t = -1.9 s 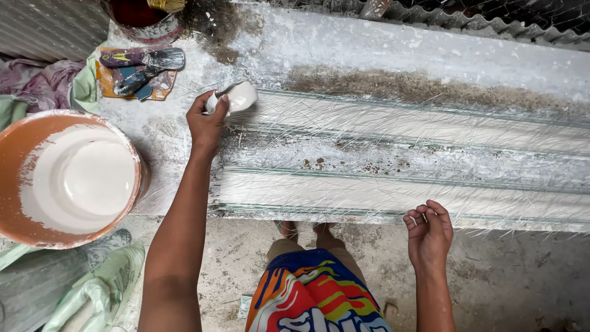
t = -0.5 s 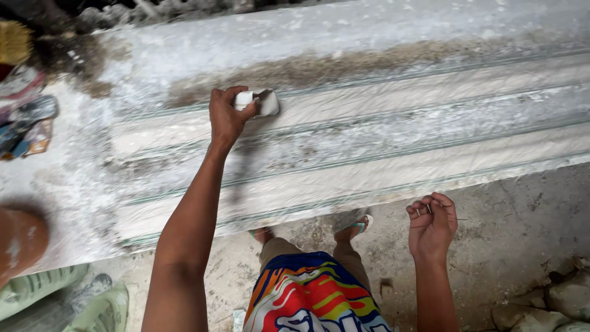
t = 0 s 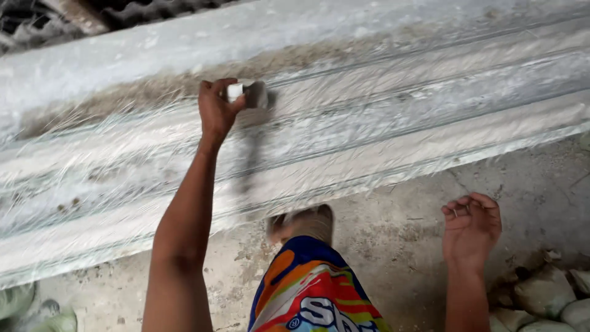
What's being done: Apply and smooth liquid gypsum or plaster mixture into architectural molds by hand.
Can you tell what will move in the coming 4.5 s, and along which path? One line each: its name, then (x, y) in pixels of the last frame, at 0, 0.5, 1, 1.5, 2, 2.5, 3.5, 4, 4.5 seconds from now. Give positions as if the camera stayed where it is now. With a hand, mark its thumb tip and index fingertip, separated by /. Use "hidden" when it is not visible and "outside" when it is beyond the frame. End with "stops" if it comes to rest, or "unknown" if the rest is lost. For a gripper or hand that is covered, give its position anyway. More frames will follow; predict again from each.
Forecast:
white plastic scoop: (247, 94) (388, 69) (488, 50) (558, 28) outside outside (495, 89) (434, 209) (346, 288)
left hand: (242, 96)/(233, 80) (384, 77)/(379, 59) (487, 62)/(487, 43) (557, 41)/(558, 24) outside outside (498, 94)/(486, 93) (449, 218)/(425, 220) (360, 301)/(342, 300)
right hand: (478, 203)/(477, 198) outside outside outside outside outside outside (489, 137)/(481, 138) (371, 192)/(364, 195)

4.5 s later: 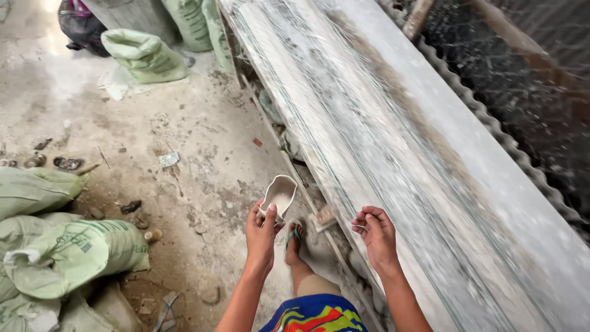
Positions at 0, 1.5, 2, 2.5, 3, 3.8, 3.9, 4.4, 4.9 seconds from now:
white plastic scoop: (278, 196) outside outside outside outside outside outside outside (311, 34)
left hand: (271, 206)/(265, 197) outside outside outside outside outside outside outside (309, 28)/(317, 22)
right hand: (369, 216)/(365, 211) outside outside outside (276, 35)/(282, 35) (268, 52)/(274, 51) (268, 49)/(273, 48) (273, 57)/(279, 57) (282, 162)/(289, 162)

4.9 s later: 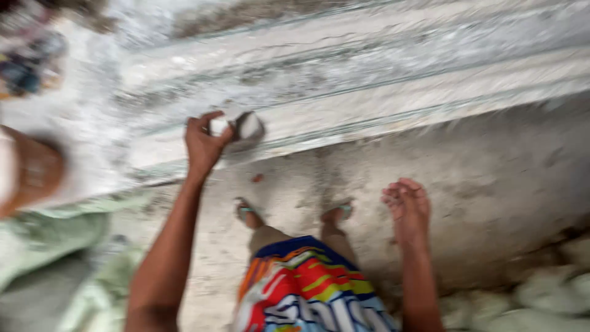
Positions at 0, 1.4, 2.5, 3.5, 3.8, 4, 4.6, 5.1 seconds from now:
white plastic scoop: (238, 126) outside outside outside outside outside (561, 106) (459, 118)
left hand: (232, 127)/(222, 115) outside outside outside outside outside (557, 104)/(549, 99) (461, 116)/(450, 110)
right hand: (404, 189)/(402, 182) outside outside outside outside outside outside (533, 92)/(525, 91)

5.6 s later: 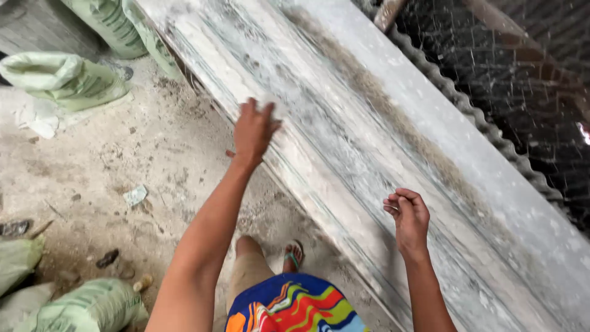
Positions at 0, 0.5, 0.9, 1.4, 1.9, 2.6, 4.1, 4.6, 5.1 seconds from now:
white plastic scoop: (270, 113) (283, 11) outside outside outside (209, 50) stops
left hand: (282, 124)/(273, 105) (285, 18)/outside (270, 2)/outside outside outside (222, 51)/(200, 31) outside outside outside
right hand: (403, 199)/(398, 193) (357, 115)/(356, 112) (306, 81)/(315, 59) (248, 43)/(249, 18) (242, 14)/outside (277, 38)/(279, 19) outside outside outside

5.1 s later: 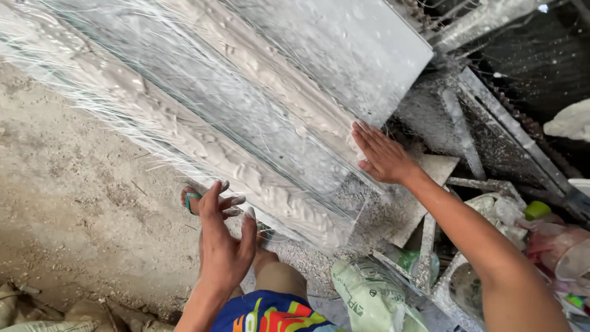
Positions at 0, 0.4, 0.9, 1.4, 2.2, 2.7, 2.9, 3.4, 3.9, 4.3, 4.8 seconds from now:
left hand: (248, 218)/(215, 184) (279, 242)/(251, 209) (273, 258)/(241, 224) (195, 250)/(153, 221) outside outside outside outside outside outside outside
right hand: (358, 161)/(355, 129) (360, 163)/(366, 133) (339, 161)/(342, 130) (245, 95)/(241, 53) outside outside outside unknown

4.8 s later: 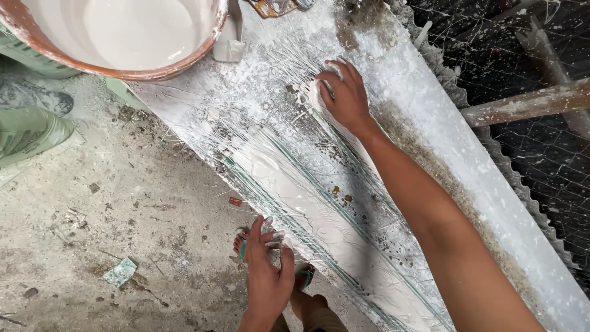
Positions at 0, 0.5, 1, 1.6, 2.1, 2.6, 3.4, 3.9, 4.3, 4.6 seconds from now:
left hand: (287, 249)/(258, 220) (281, 243)/(253, 213) (258, 238)/(227, 211) (255, 240)/(223, 215) (288, 327)/(250, 303) outside outside outside outside outside
right hand: (320, 84)/(318, 76) (379, 59)/(384, 64) (270, 211)/(261, 178) (239, 165)/(240, 129) (300, 248)/(297, 214) outside outside outside outside outside

